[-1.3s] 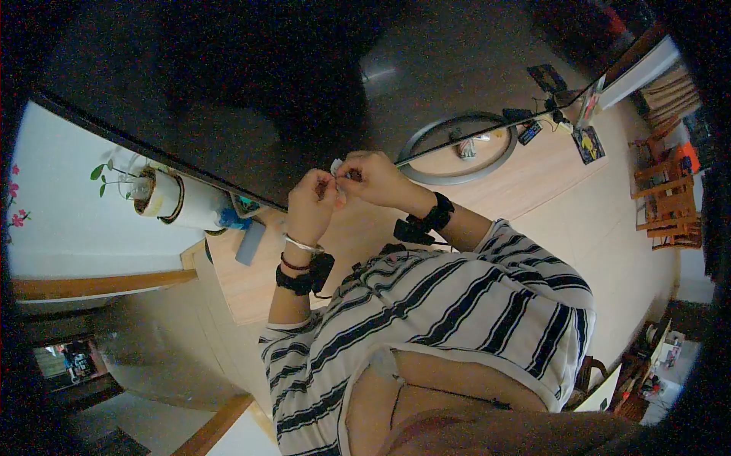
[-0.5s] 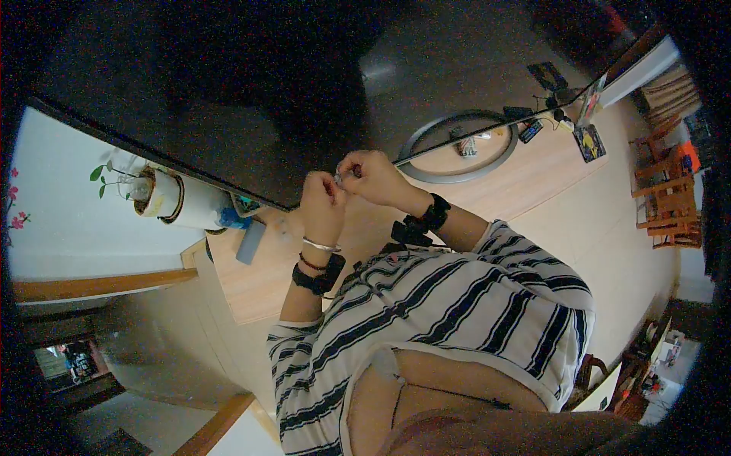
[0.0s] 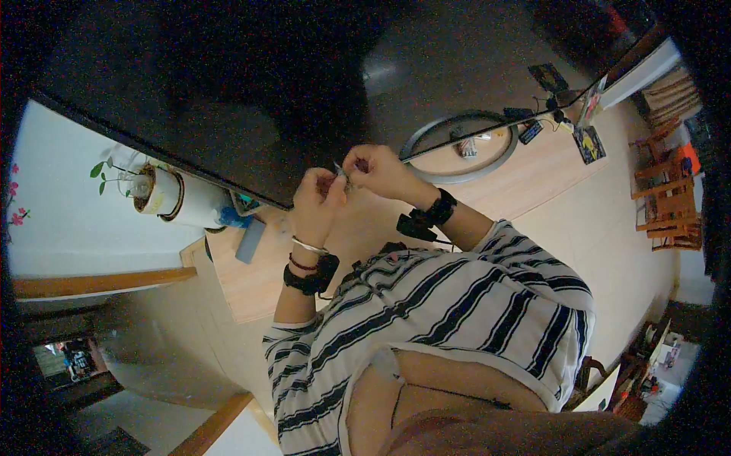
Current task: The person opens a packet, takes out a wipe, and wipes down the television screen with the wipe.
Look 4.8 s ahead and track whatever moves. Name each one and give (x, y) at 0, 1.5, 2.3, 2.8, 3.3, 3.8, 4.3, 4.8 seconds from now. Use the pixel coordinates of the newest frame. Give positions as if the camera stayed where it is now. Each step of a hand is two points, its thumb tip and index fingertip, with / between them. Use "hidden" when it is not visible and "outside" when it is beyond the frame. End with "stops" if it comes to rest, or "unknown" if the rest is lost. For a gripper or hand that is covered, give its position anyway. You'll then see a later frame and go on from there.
white wipe: hidden hidden hidden hidden (344, 166) (346, 151) (336, 157) (334, 162)
right hand: (348, 171)/(349, 168) (342, 176)/(337, 168) (344, 173)/(342, 170) (345, 174)/(337, 166) (349, 166)/(346, 159) (351, 149)/(353, 145) (344, 160)/(342, 147) (341, 162)/(348, 158)

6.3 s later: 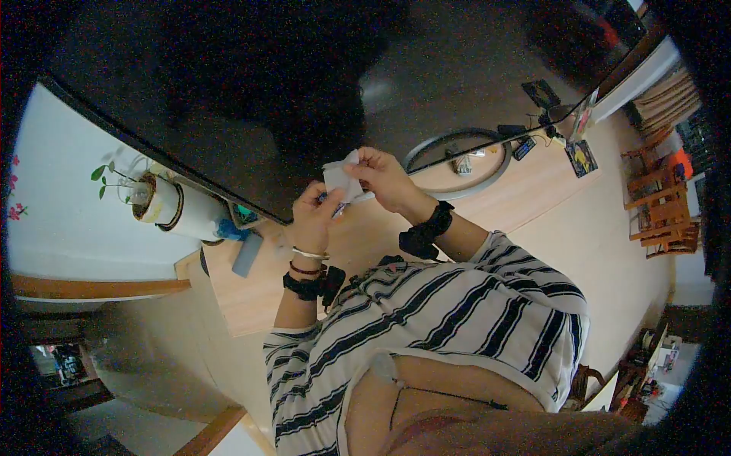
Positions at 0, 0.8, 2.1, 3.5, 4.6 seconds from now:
small wipe packet: (335, 206) (303, 224) (185, 186) (206, 174) (202, 180)
white wipe: (343, 179) outside outside (219, 154) hidden
left hand: (341, 189)/(337, 189) (302, 202)/(304, 213) (183, 185)/(179, 172) (198, 169)/(202, 155) (195, 175)/(195, 164)
right hand: (347, 162)/(350, 163) outside outside (242, 200)/(209, 161) (308, 231)/(294, 214)

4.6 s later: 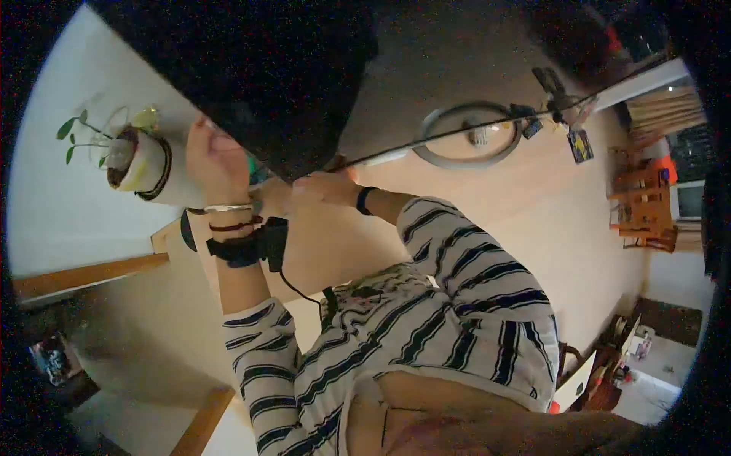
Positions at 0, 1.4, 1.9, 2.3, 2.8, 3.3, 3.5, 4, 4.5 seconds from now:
small wipe packet: (214, 129) (211, 130) (211, 130) (210, 131) (212, 129) (205, 135) (198, 179) (266, 228) (289, 252)
white wipe: hidden (365, 161) (383, 139) (364, 37) (343, 139) (376, 104) (392, 87) (392, 102) (392, 113)
left hand: (206, 122)/(206, 106) (210, 126)/(207, 104) (210, 121)/(207, 102) (208, 125)/(208, 102) (211, 123)/(206, 103) (201, 142)/(206, 116) (187, 183)/(193, 161) (268, 234)/(260, 208) (283, 246)/(280, 229)
right hand: (315, 196)/(300, 178) (367, 154)/(362, 152) (381, 128)/(379, 130) (368, 48)/(368, 36) (361, 148)/(352, 141) unknown

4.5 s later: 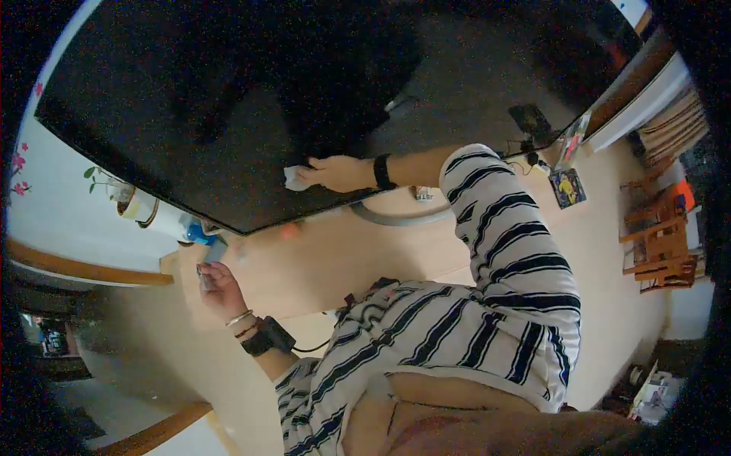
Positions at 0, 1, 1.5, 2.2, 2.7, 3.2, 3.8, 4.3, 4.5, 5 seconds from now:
small wipe packet: (206, 279) (208, 266) (206, 269) (218, 266) (247, 239) (255, 238) (258, 235) (273, 229) (270, 228) (302, 216)
white wipe: (296, 178) outside hidden hidden hidden (387, 40) (465, 59) (490, 49) (544, 19) (588, 18)
left hand: (202, 275)/(201, 263) (215, 257)/(216, 245) (205, 268)/(206, 256) (220, 260)/(223, 247) (247, 230)/(251, 215) (254, 228)/(257, 214) (255, 232)/(258, 216) (272, 224)/(278, 212) (264, 225)/(271, 214) (294, 211)/(301, 197)
right hand: (321, 179)/(302, 172) (165, 81)/(172, 4) outside outside outside (396, 88)/(389, 30) (458, 98)/(475, 54) (482, 84)/(494, 43) (522, 33)/(552, 21) (580, 16)/(598, 20)

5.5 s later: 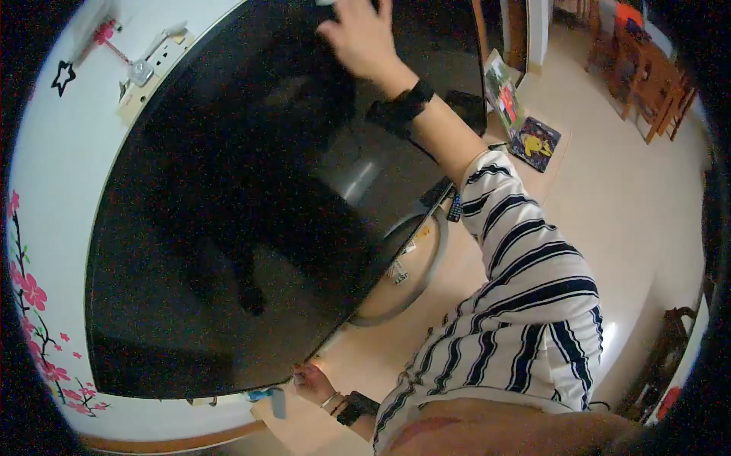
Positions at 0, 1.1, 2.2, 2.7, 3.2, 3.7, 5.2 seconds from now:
small wipe packet: (298, 375) (325, 387) (343, 349) (364, 344) (360, 336) (365, 332) (309, 339)
white wipe: (326, 2) (283, 5) outside (504, 42) outside (449, 46) hidden
left hand: (292, 374)/(292, 369) (324, 384)/(319, 377) (348, 340)/(341, 337) (367, 342)/(362, 334) (361, 333)/(354, 326) (368, 331)/(362, 324) (309, 338)/(307, 331)
right hand: (324, 20)/outside (301, 66)/(280, 8) outside (503, 42)/(503, 38) (478, 2)/outside (456, 57)/(451, 54) outside

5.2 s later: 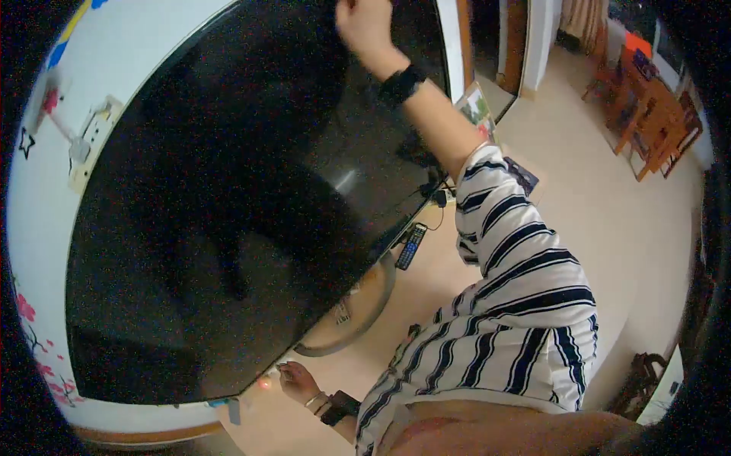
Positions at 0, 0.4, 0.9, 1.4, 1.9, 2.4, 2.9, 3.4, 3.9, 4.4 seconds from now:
small wipe packet: (281, 370) (281, 388) (274, 389) (296, 396) (308, 394) (294, 398) (291, 391) (292, 391) (294, 402) (292, 397)
white wipe: hidden (226, 174) (277, 225) (349, 247) (338, 229) (255, 232) (230, 191) (238, 228) (273, 263) (314, 299)
left hand: (280, 370)/(278, 363) (283, 389)/(279, 382) (272, 389)/(269, 382) (296, 394)/(293, 388) (305, 394)/(301, 389) (291, 398)/(286, 391) (289, 393)/(285, 386) (289, 392)/(284, 384) (291, 401)/(287, 395) (288, 398)/(283, 391)
right hand: outside (237, 175)/(245, 167) (290, 231)/(280, 230) (361, 252)/(358, 247) (348, 239)/(343, 236) (268, 238)/(256, 237) (235, 195)/(231, 193) (252, 231)/(239, 234) (285, 260)/(281, 258) (315, 297)/(314, 295)

